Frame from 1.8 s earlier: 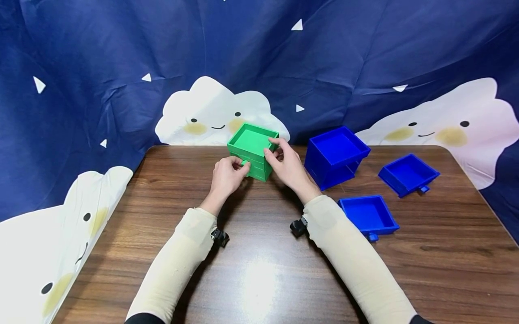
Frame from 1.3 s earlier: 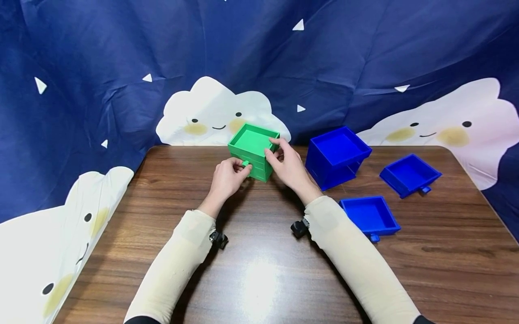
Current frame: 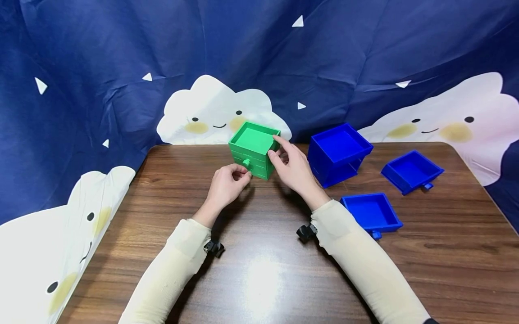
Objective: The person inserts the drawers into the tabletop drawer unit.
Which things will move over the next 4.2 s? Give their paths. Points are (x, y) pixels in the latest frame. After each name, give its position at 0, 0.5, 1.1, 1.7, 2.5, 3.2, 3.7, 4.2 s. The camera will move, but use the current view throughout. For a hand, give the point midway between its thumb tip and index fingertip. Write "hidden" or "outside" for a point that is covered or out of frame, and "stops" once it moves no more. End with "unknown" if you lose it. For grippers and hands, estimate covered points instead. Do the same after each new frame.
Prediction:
left hand: (255, 174) (257, 174) (265, 175) (272, 176) (281, 177) (293, 173) (300, 169) (311, 161)
right hand: (277, 144) (280, 147) (285, 151) (287, 153) (297, 159) (310, 163) (319, 164) (332, 169)

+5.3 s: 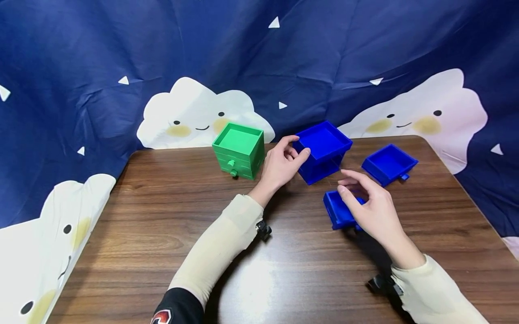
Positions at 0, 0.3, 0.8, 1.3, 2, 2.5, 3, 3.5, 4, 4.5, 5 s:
right hand: (346, 180) (357, 186) (366, 199) (372, 206) (380, 214) (377, 223) (371, 227) (367, 226) (363, 230) (362, 228) (363, 225)

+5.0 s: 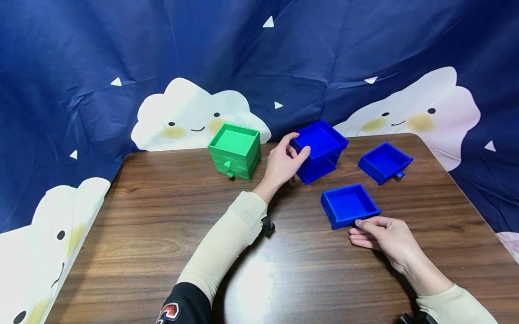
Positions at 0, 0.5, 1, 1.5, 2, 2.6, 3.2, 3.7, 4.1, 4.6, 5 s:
blue plastic drawer: (349, 206) (349, 204) (349, 202) (344, 193) (341, 186) (334, 182) (330, 178) (327, 175) (325, 172) (322, 168) (320, 167)
right hand: (360, 224) (363, 220) (365, 215) (361, 206) (356, 199) (351, 194) (347, 192) (344, 188) (341, 184) (335, 179) (332, 176)

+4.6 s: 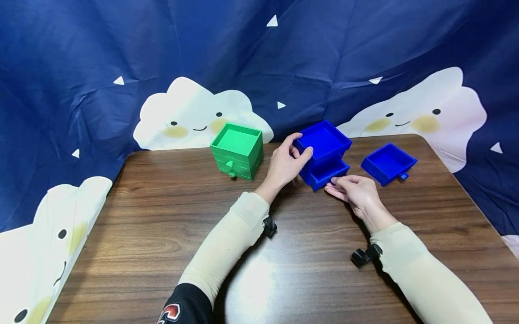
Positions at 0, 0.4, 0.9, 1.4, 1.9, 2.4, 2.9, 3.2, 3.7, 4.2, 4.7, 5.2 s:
right hand: (338, 180) (335, 177) (332, 174) (333, 174) (340, 180) (361, 183) (379, 184) (390, 185) (407, 183) (416, 180) (416, 175) unknown

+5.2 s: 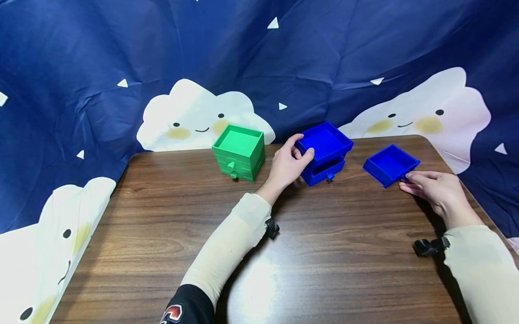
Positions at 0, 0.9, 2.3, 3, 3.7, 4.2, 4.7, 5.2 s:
blue plastic drawer: (392, 166) (393, 167) (386, 173) (371, 174) (352, 175) (348, 174) (344, 174) (343, 173)

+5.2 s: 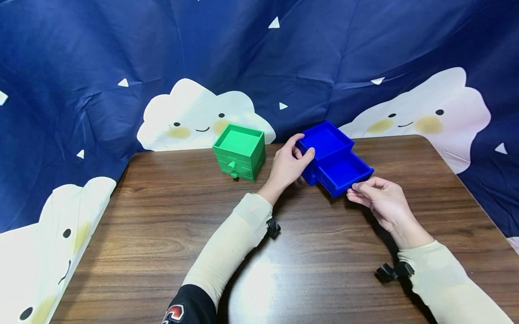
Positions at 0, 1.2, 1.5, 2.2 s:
blue plastic drawer: (344, 173) (342, 172) (339, 169) (334, 164)
right hand: (361, 188) (359, 185) (356, 182) (344, 172)

